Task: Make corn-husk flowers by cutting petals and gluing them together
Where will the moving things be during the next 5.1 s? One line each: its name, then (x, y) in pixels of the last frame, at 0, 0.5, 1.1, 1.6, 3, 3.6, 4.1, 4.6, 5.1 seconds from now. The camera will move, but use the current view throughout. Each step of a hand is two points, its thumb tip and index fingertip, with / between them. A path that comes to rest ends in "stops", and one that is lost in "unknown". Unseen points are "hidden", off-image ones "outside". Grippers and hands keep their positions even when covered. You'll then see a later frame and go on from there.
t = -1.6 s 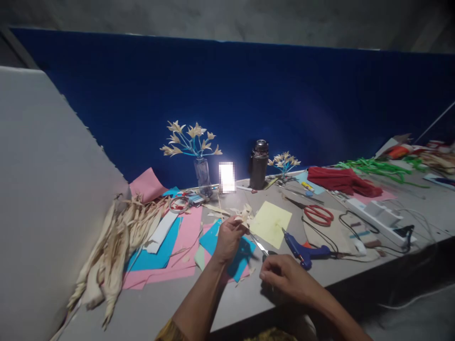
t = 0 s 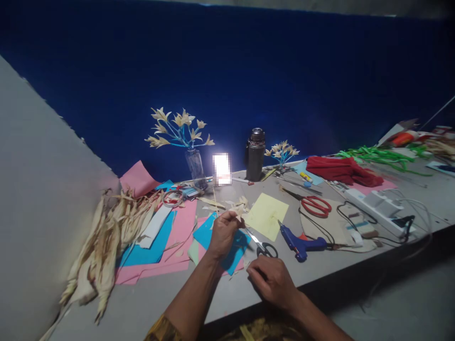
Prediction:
corn-husk flower: (235, 212) (224, 206) (222, 204) (229, 210) (238, 216) (236, 215) (244, 223) (247, 231) (247, 232)
corn-husk petal: (243, 201) (243, 201) (242, 195) (247, 203) (249, 227) (254, 216) (254, 223) (254, 232) (253, 235)
left hand: (243, 217)/(239, 220) (230, 209)/(225, 213) (227, 208)/(222, 212) (233, 213)/(232, 211) (241, 218)/(237, 217) (243, 219)/(238, 219) (248, 228)/(243, 226) (250, 231)/(244, 231) (249, 232)/(246, 228)
right hand: (251, 268)/(251, 277) (270, 217)/(272, 223) (246, 198)/(247, 200) (249, 212)/(252, 215) (253, 227)/(259, 231) (253, 222)/(258, 222) (251, 223)/(253, 222) (253, 224)/(257, 228) (254, 229)/(258, 231)

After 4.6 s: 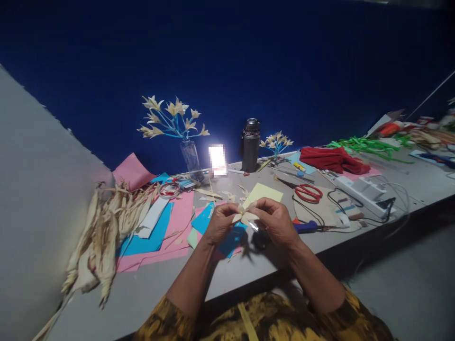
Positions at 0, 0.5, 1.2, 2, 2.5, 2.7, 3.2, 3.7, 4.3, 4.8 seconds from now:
left hand: (246, 216)/(241, 216) (245, 217)/(242, 214) (246, 216)/(241, 211) (245, 214)/(241, 211) (246, 217)/(243, 210) (247, 218)/(243, 213) (249, 218)/(245, 212) (248, 215)/(243, 212) (247, 214)/(245, 207) (250, 218)/(249, 214)

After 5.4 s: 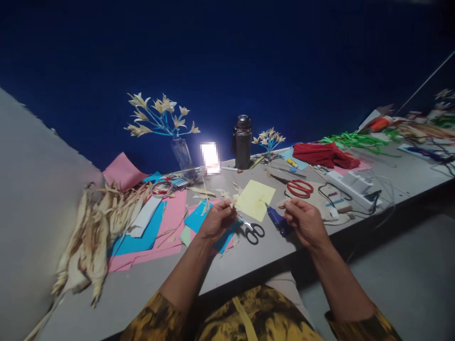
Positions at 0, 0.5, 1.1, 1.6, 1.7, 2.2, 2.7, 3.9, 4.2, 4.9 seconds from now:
corn-husk flower: (232, 206) (227, 214) stops
corn-husk petal: (282, 206) (282, 213) (265, 220) (251, 204) (250, 204) (250, 201) (251, 204) (252, 199) (255, 201) (260, 207)
left hand: (235, 210)/(232, 209) (217, 210)/(219, 213) (262, 223)/(263, 221) (252, 201)/(250, 205) (251, 202)/(249, 205) (251, 196)/(248, 197) (252, 199)/(248, 199) (253, 197)/(245, 198) (258, 199)/(250, 196) (213, 211)/(213, 217)
right hand: (284, 202)/(283, 206) (285, 210)/(282, 213) (273, 221)/(270, 224) (290, 224)/(278, 216) (290, 224)/(280, 218) (283, 222)/(278, 215) (271, 221)/(274, 219) (278, 219)/(279, 218) (288, 223)/(275, 211) (262, 205)/(264, 211)

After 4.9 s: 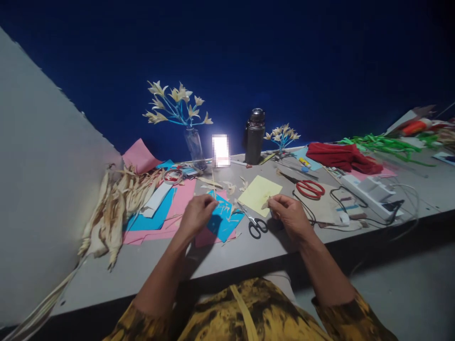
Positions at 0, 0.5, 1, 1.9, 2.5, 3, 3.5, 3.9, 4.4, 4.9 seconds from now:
corn-husk petal: (266, 202) (258, 204) (241, 198) (230, 206) (231, 204) (230, 206) (229, 208) (231, 210) (232, 205) (232, 204)
left hand: (219, 201)/(218, 207) (229, 209)/(230, 212) (232, 211)/(225, 209) (230, 213)/(226, 208) (227, 213)/(227, 203) (228, 216)/(226, 210) (229, 217)/(225, 212) (227, 212)/(222, 207) (227, 208)/(223, 205) (226, 206)/(223, 206)
right hand: (268, 200)/(269, 207) (261, 201)/(262, 207) (246, 196)/(247, 199) (234, 203)/(236, 208) (237, 200)/(238, 206) (234, 203)/(236, 208) (233, 205)/(234, 210) (230, 210)/(229, 209) (227, 208)/(228, 207) (227, 207)/(227, 206)

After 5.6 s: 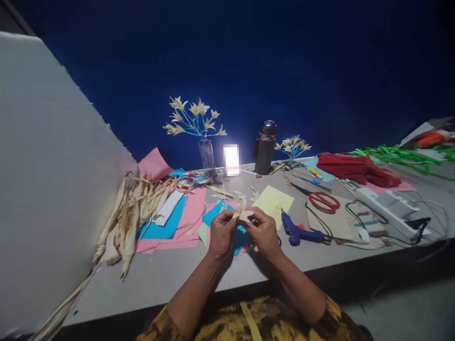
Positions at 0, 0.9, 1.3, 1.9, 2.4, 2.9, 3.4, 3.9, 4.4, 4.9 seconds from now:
corn-husk flower: (242, 216) (242, 214) (242, 218) (245, 222) (244, 221) (243, 219) (245, 221) (254, 225) (251, 227) (237, 211)
left hand: (242, 216)/(237, 217) (243, 221)/(238, 221) (245, 224)/(243, 225) (246, 229)/(248, 229) (246, 224)/(247, 225) (246, 222)/(247, 223) (247, 227)/(247, 228) (253, 230)/(253, 235) (251, 230)/(249, 234) (237, 216)/(234, 219)
right hand: (242, 219)/(241, 217) (244, 222)/(243, 226) (244, 227)/(244, 231) (244, 231)/(241, 232) (242, 228)/(242, 233) (253, 224)/(252, 224) (251, 230)/(249, 224) (259, 220)/(263, 226) (263, 216)/(263, 226) (268, 252)/(269, 262)

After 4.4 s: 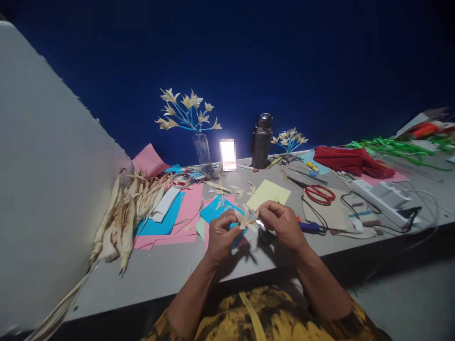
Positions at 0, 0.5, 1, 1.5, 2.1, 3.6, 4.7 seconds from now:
corn-husk flower: (247, 221) (233, 205) (228, 199) (225, 196) (227, 198) (234, 202) (238, 207)
left hand: (247, 224)/(245, 227) (232, 209)/(230, 213) (227, 203)/(225, 205) (227, 200)/(224, 203) (223, 202)/(224, 203) (231, 204)/(231, 208) (234, 209)/(236, 213)
right hand: (259, 209)/(258, 219) (264, 244)/(265, 253) (262, 244)/(262, 252) (263, 246)/(262, 251) (264, 242)/(264, 249) (248, 199)/(245, 204) (243, 208)/(246, 211)

